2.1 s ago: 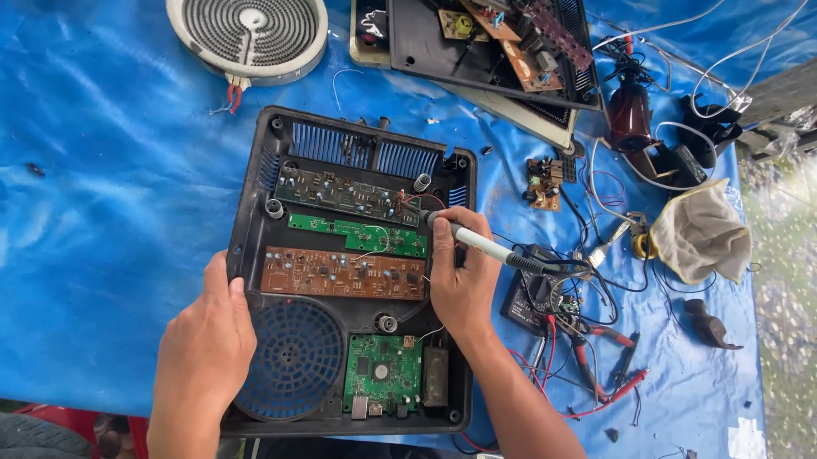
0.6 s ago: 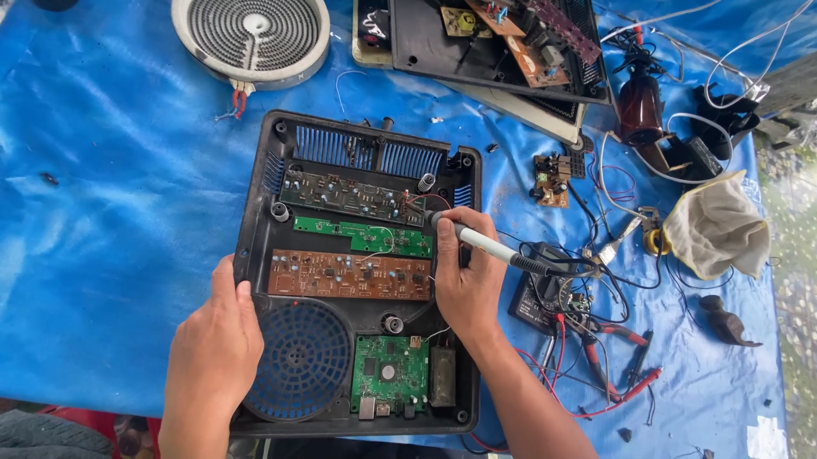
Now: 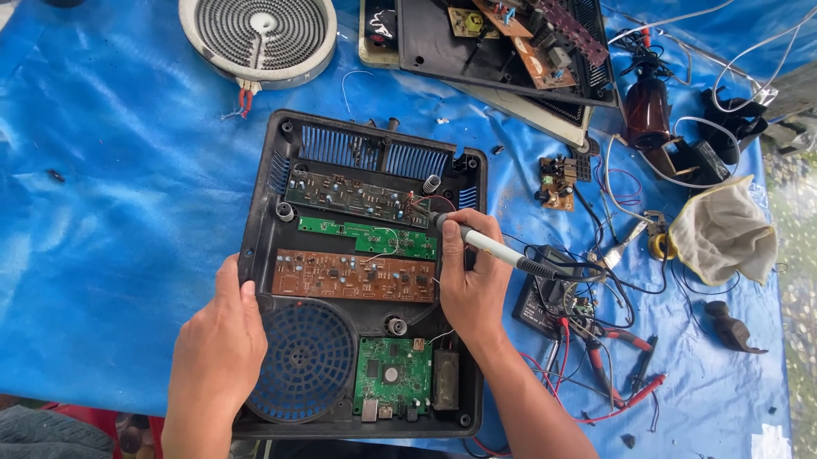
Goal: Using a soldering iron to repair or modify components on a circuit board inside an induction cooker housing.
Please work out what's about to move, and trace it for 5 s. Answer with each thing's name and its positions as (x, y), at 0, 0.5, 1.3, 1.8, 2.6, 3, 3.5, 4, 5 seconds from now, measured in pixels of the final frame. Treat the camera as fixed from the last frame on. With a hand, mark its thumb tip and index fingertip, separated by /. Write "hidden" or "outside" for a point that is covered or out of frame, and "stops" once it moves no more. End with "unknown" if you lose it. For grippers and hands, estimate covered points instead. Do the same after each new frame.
right hand: (449, 226)/(445, 221) (449, 225)/(445, 221) (450, 226)/(445, 220) (452, 226)/(446, 221) (450, 226)/(444, 221) (450, 226)/(444, 221) (449, 226)/(444, 220) (451, 225)/(446, 221) (466, 226)/(463, 220)

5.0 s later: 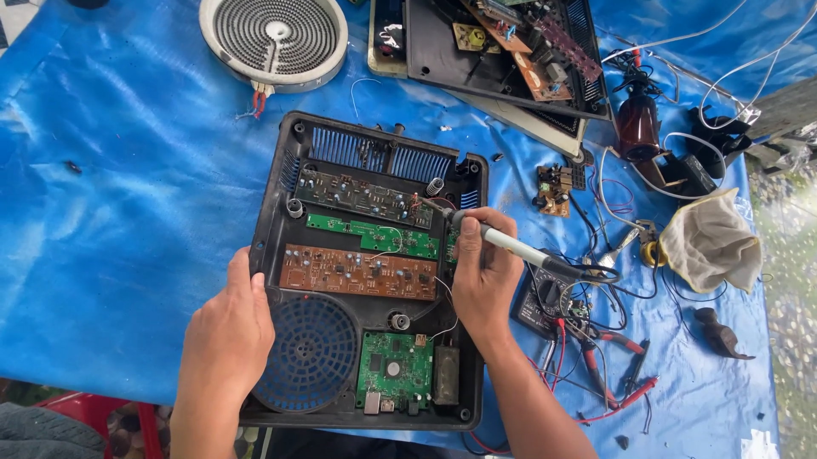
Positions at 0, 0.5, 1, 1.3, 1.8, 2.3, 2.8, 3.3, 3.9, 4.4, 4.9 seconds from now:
white-handled soldering iron: (507, 242) (586, 235) (544, 230) (535, 226) (536, 226) (538, 227) (540, 227) stops
right hand: (469, 225)/(466, 220) (550, 214)/(543, 214) (514, 215)/(514, 219) (505, 215)/(506, 222) (506, 215)/(508, 221) (508, 215)/(507, 220) stops

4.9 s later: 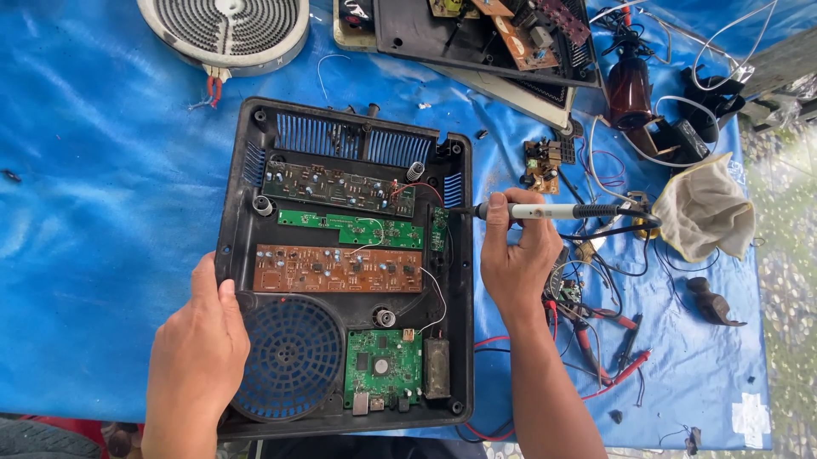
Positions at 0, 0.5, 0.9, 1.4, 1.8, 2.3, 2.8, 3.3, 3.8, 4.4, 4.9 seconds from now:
white-handled soldering iron: (532, 210) (517, 218) (503, 221) (497, 222) stops
right hand: (498, 197)/(497, 204) (483, 203)/(484, 201) (467, 206)/(466, 205) (460, 207)/(461, 206) stops

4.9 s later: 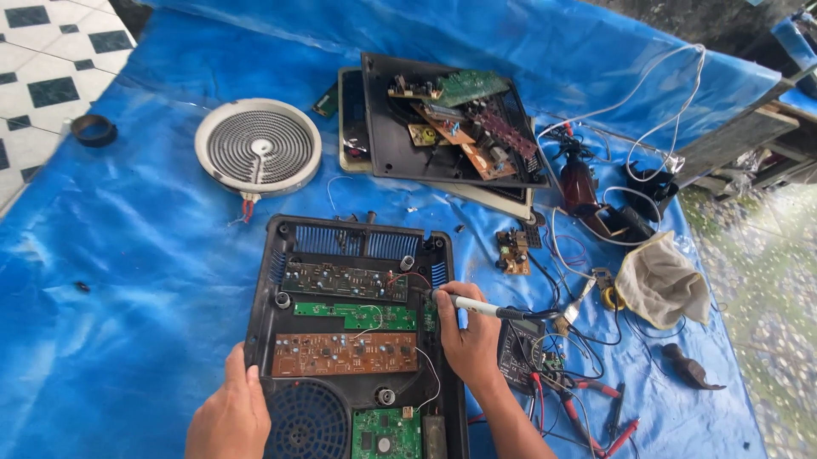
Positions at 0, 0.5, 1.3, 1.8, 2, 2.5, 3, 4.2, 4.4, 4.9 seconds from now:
white-handled soldering iron: (472, 305) (474, 305) (477, 310) (491, 311) (525, 308) (508, 300) stops
right hand: (442, 296)/(440, 292) (442, 298)/(441, 294) (447, 298)/(445, 297) (461, 297)/(458, 297) (497, 294)/(487, 298) (479, 290)/(480, 292) (474, 292)/(475, 291) (475, 290)/(475, 291) stops

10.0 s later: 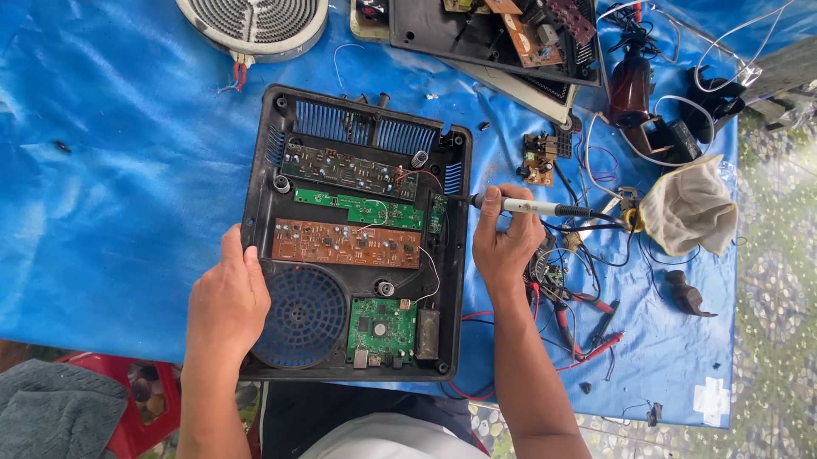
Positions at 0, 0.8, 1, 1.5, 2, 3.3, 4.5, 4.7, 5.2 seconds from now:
white-handled soldering iron: (522, 205) (516, 208) (521, 212) (452, 220) (445, 223) stops
right hand: (497, 191)/(490, 194) (492, 193)/(487, 198) (493, 196)/(486, 198) (413, 208)/(412, 202) (409, 212)/(409, 205) (402, 223)/(405, 210) stops

